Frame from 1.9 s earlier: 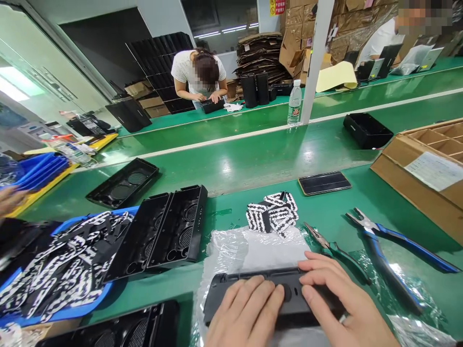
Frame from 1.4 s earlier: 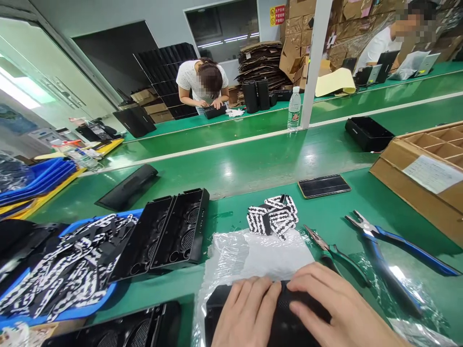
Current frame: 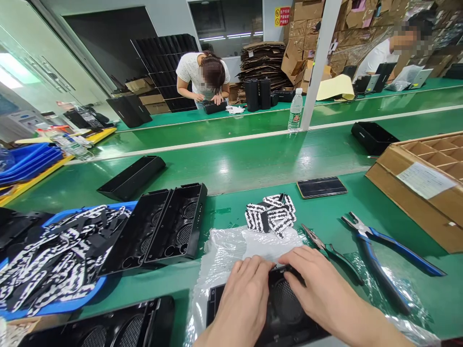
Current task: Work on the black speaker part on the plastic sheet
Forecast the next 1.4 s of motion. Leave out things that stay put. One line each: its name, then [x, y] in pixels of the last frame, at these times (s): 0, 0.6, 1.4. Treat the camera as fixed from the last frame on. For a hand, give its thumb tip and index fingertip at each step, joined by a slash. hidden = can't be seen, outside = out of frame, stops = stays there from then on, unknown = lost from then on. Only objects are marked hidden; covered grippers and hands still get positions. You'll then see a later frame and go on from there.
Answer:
left hand: [259, 276]/[278, 268] [260, 276]/[275, 276] [257, 279]/[272, 289]

